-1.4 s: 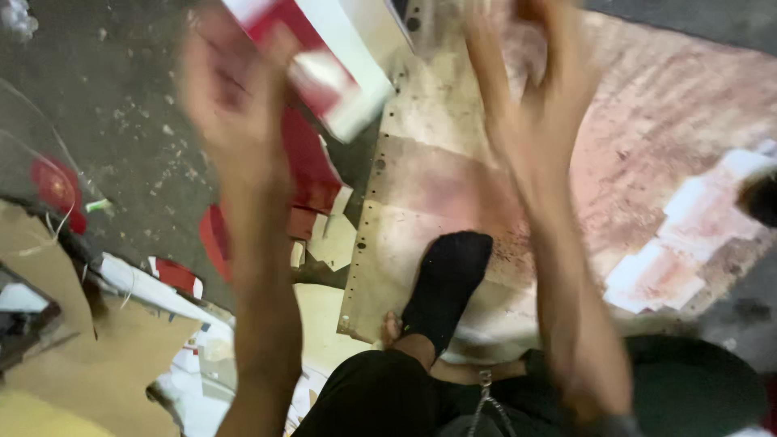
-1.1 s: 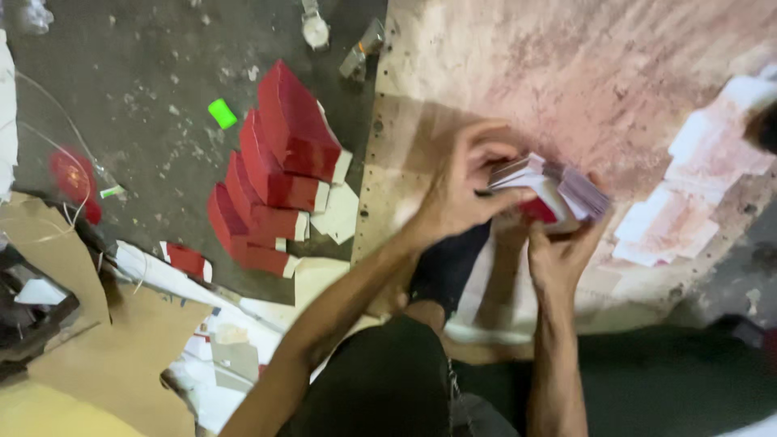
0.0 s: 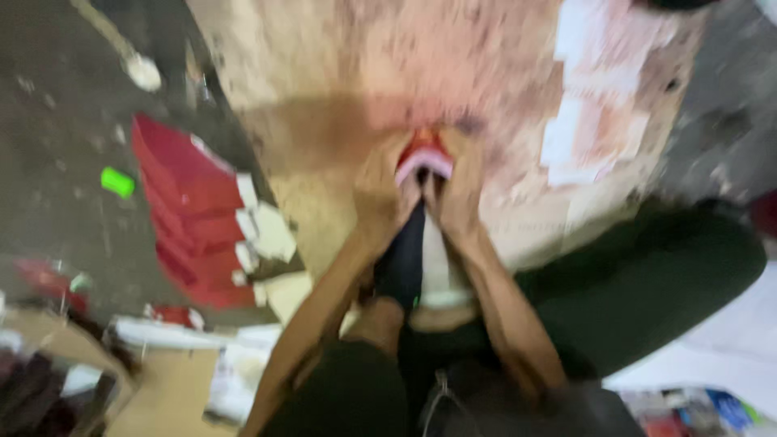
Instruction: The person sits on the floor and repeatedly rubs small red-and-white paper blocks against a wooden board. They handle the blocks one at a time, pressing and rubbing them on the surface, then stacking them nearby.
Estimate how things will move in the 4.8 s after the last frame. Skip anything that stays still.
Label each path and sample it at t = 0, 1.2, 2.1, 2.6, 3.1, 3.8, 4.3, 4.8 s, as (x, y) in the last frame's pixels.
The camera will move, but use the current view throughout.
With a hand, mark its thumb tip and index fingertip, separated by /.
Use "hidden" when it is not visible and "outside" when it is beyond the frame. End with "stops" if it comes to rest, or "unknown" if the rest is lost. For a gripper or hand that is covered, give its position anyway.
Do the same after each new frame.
thick stack of red-and-white paper blanks: (424, 158) (452, 153) (498, 148) (528, 136) (515, 135) (497, 119) (509, 114) (496, 148)
left hand: (421, 149)/(414, 120) (458, 177)/(448, 148) (479, 172)/(475, 142) (477, 171)/(500, 126) (476, 180)/(488, 152) (456, 201)/(479, 176) (478, 183)/(514, 139) (471, 195)/(498, 162)
right hand: (438, 144)/(454, 114) (480, 172)/(489, 173) (496, 165)/(526, 154) (517, 149)/(539, 140) (505, 157)/(573, 131) (505, 161)/(567, 111) (519, 150)/(594, 116) (636, 69)/(726, 32)

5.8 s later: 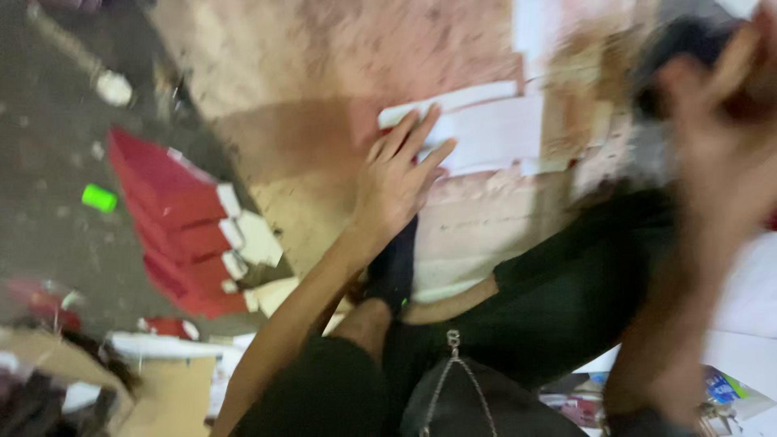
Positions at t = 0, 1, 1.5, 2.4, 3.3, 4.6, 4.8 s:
thick stack of red-and-white paper blanks: (461, 131) (435, 142) (440, 117) (453, 137) (459, 140) (460, 124) (462, 133)
wooden pounder with black head: (698, 70) (477, 116) (569, 85) (500, 186) (515, 153) (488, 144) (576, 121)
left hand: (444, 176)/(453, 141) (438, 174)/(422, 109) (426, 174)/(453, 144) (439, 174)/(416, 101) (434, 173)/(445, 122) (444, 166)/(431, 97) (451, 171)/(443, 134)
right hand: (695, 73)/outside (465, 151)/(499, 117) (534, 136)/(554, 97) (477, 177)/(505, 138) (491, 147)/(527, 114) (467, 158)/(512, 131) (546, 133)/(595, 111)

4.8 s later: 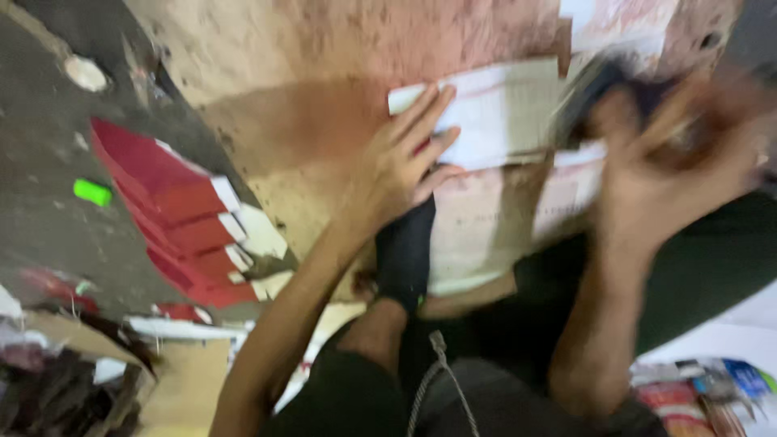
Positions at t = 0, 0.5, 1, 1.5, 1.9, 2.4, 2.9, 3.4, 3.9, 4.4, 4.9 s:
thick stack of red-and-white paper blanks: (480, 115) (484, 131) (492, 136) (499, 110) (477, 168) (413, 226) (359, 169) (379, 164) (378, 160) (380, 154) (384, 163)
thin stack of red-and-white paper blanks: hidden hidden (265, 12) (235, 33) stops
wooden pounder with black head: (631, 112) (657, 70) (692, 12) stops
left hand: (464, 160)/(458, 117) (454, 142)/(477, 94) (364, 71)/(337, 14) (479, 156)/(489, 103) (442, 186)/(399, 123) (384, 243)/(383, 199) (319, 204)/(322, 151) (355, 196)/(352, 163) (352, 193)/(345, 159) (349, 194)/(345, 157) (355, 179)/(352, 150)
right hand: (583, 119)/(649, 95) (501, 156)/(571, 85) (490, 187)/(538, 106) (501, 183)/(535, 163) (497, 202)/(514, 185) (420, 213)/(434, 216) (505, 272)/(488, 290) (432, 191)/(436, 166) (428, 197)/(422, 181) (428, 180)/(428, 157) (427, 181)/(426, 160)

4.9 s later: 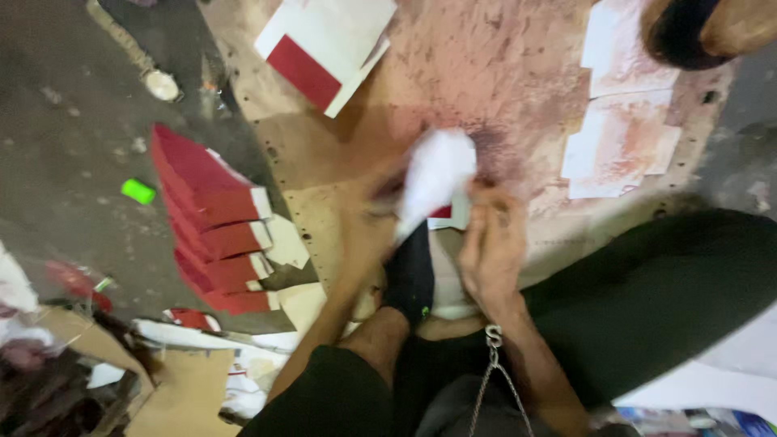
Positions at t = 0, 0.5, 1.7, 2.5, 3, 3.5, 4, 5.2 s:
thick stack of red-and-white paper blanks: (425, 180) (404, 171) (415, 169) (419, 178) (392, 159) (398, 156) (413, 166) (415, 175)
left hand: (396, 193)/(396, 166) (401, 193)/(395, 174) (390, 192)/(388, 166) (394, 187)/(389, 157) (396, 174)/(389, 149) (391, 188)/(383, 167) (393, 178)/(389, 161) (398, 182)/(395, 166)
right hand: (466, 198)/(467, 180) (470, 205)/(474, 188) (458, 203)/(459, 189) (456, 193)/(457, 174) (458, 194)/(461, 173) (458, 205)/(459, 182) (454, 203)/(456, 181) (445, 205)/(450, 180)

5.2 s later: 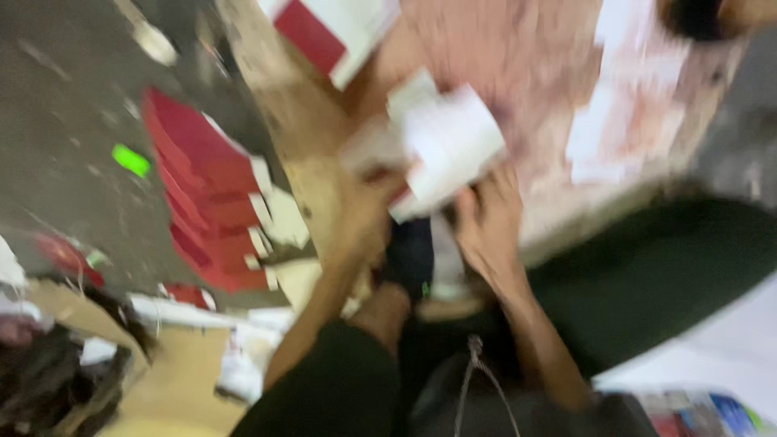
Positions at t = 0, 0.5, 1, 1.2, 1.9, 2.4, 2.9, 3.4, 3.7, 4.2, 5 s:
thick stack of red-and-white paper blanks: (427, 152) (418, 164) (397, 141) (423, 156) (429, 154) (415, 144) (404, 119) (398, 122) (428, 140) (427, 154) (433, 151)
left hand: (410, 157)/(406, 142) (418, 187)/(414, 178) (376, 172)/(376, 150) (397, 168)/(392, 147) (404, 160)/(391, 137) (402, 169)/(393, 139) (402, 168)/(395, 149) (390, 162)/(388, 157) (417, 185)/(402, 161) (408, 177)/(392, 157) (414, 165)/(387, 133)
right hand: (457, 183)/(463, 157) (447, 180)/(463, 176) (460, 208)/(463, 184) (466, 174)/(464, 153) (472, 167)/(472, 144) (467, 179)/(468, 159) (464, 180)/(467, 160) (460, 182)/(466, 160) (462, 190)/(469, 162) (457, 190)/(463, 171) (456, 176)/(471, 146)

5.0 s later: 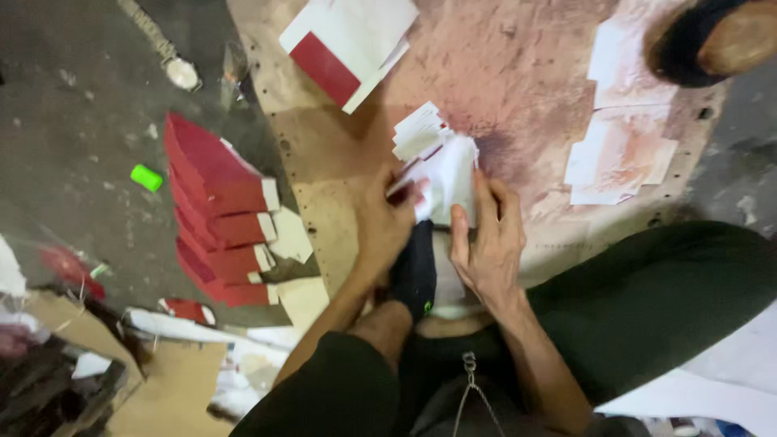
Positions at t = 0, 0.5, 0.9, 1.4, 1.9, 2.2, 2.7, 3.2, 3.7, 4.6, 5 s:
thick stack of red-and-white paper blanks: (433, 176) (428, 175) (400, 159) (390, 142) (409, 170) (430, 175) (404, 171) (395, 163) (442, 160) (428, 163) (415, 196)
thin stack of red-and-white paper blanks: (350, 42) (350, 42) (350, 42) (350, 42) (350, 42) (350, 42) (350, 42) (350, 42) (350, 42) (350, 42) (261, 84)
left hand: (416, 189)/(392, 160) (405, 175)/(386, 149) (396, 174)/(381, 158) (396, 169)/(387, 164) (395, 182)/(386, 173) (407, 187)/(393, 176) (403, 185)/(387, 168) (403, 181)/(385, 161) (418, 172)/(397, 151) (437, 213)/(431, 177) (342, 120)/(329, 102)
right hand: (454, 199)/(468, 172) (449, 200)/(463, 170) (449, 221)/(458, 197) (445, 221)/(459, 194) (452, 213)/(463, 196) (457, 193)/(476, 181) (448, 221)/(462, 198) (447, 224)/(454, 201) (446, 216)/(454, 199) (449, 172)/(451, 150) (371, 70)/(396, 45)

